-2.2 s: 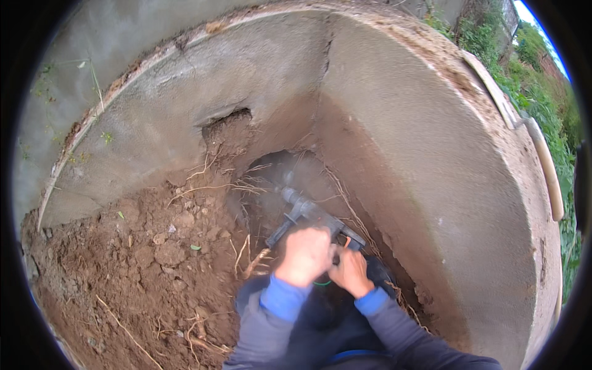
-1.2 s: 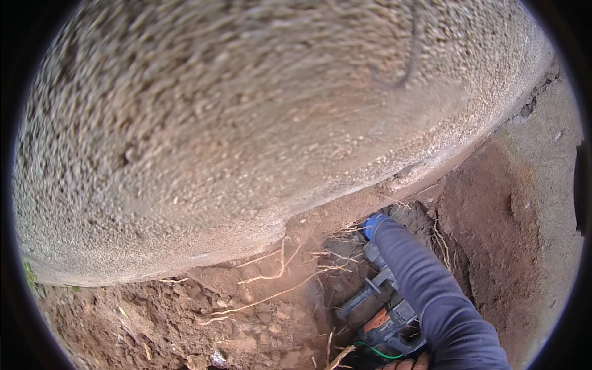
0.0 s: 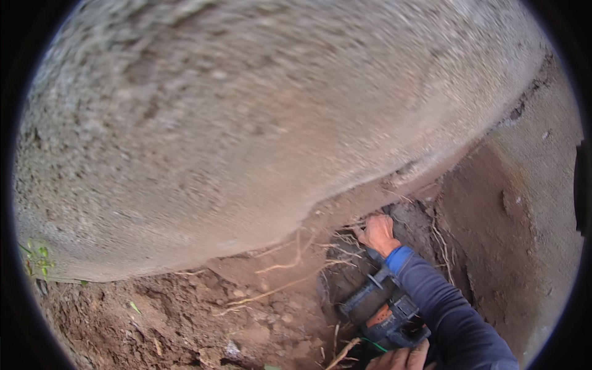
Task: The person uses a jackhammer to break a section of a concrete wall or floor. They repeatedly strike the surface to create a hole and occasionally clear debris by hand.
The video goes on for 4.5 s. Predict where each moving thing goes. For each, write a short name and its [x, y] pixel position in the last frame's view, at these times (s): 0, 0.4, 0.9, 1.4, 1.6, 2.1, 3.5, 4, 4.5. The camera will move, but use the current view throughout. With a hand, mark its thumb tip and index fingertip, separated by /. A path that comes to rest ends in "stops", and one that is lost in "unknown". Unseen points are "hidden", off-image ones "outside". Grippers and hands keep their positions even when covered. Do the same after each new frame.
grey and orange electric jackhammer: [393, 307] [393, 307] [393, 307] [393, 307] [393, 307] [393, 307] [393, 307] [393, 307] [404, 294]
grey broken concrete chunks: hidden [404, 248] [404, 247] [404, 246] [426, 314] outside hidden hidden hidden
left hand: [429, 363]/[421, 339] [430, 369]/[421, 346] [429, 368]/[420, 344] [413, 352]/[402, 339] [424, 351]/[414, 317] outside/[434, 361] outside [218, 340]/[180, 306] [217, 335]/[191, 308]
right hand: [356, 230]/[363, 222] [411, 230]/[405, 235] [365, 227]/[365, 222] [397, 239]/[401, 219] [437, 300]/[418, 295] [449, 353]/[435, 360] [460, 359]/[454, 359] [432, 362]/[435, 354] [404, 339]/[404, 331]

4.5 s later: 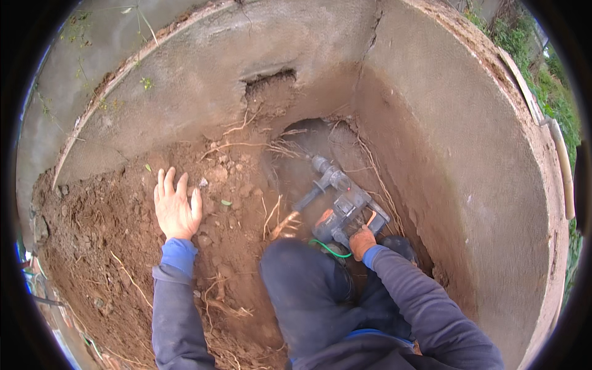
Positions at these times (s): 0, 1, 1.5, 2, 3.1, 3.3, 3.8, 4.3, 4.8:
grey and orange electric jackhammer: [346, 202] [322, 178] [322, 178] [322, 178] [358, 195] [360, 213] [373, 221] [368, 225] [353, 221]
left hand: [195, 191]/[182, 174] [199, 197]/[182, 180] [200, 192]/[181, 181] [201, 191]/[181, 178] [191, 197]/[175, 183] [189, 194]/[176, 180] [181, 186]/[171, 174] stops
right hand: [357, 253]/[357, 247] [304, 132]/[304, 130] [301, 148]/[303, 146] [283, 166]/[284, 161] [354, 235]/[361, 228] [349, 261]/[369, 255] [346, 257]/[373, 251] [351, 244]/[365, 250] [358, 237]/[351, 246]

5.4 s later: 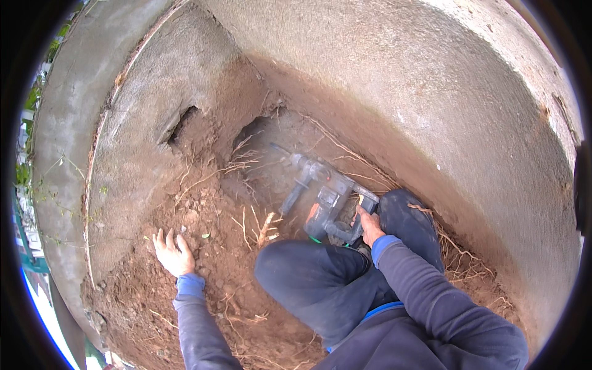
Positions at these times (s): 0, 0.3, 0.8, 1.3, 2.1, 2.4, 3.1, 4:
grey and orange electric jackhammer: [330, 194] [330, 194] [333, 195] [338, 193] [334, 193] [329, 193] [324, 180] [314, 195]
left hand: [178, 237]/[169, 231] [178, 238]/[169, 232] [176, 238]/[168, 232] [173, 236]/[165, 230] [174, 238]/[166, 232] [176, 239]/[167, 232] [269, 189]/[271, 190] [255, 183]/[252, 182]
right hand: [356, 205]/[357, 212] [356, 205]/[357, 208] [351, 213]/[356, 218] [346, 224]/[355, 198] [349, 222]/[369, 207] [351, 230]/[369, 221] [369, 175]/[360, 179] [355, 191]/[349, 196]

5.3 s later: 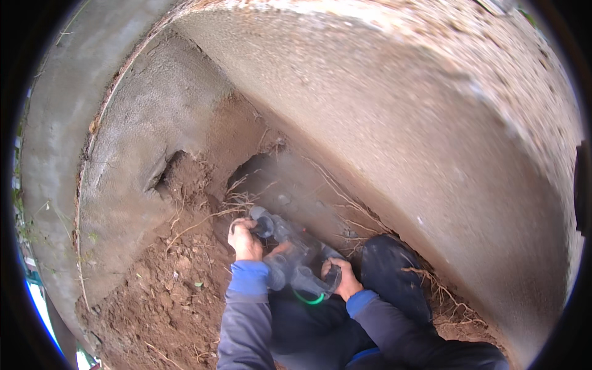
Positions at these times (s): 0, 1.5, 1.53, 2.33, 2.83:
grey and orange electric jackhammer: [296, 252] [301, 245] [304, 245] [294, 243] [288, 242]
left hand: [250, 224]/[242, 218] [239, 226]/[229, 226] [241, 225]/[231, 226] [233, 216]/[222, 217] [223, 227]/[212, 227]
right hand: [330, 258]/[332, 261] [346, 246]/[346, 242] [348, 246]/[348, 242] [335, 247]/[336, 244] [327, 251]/[331, 251]

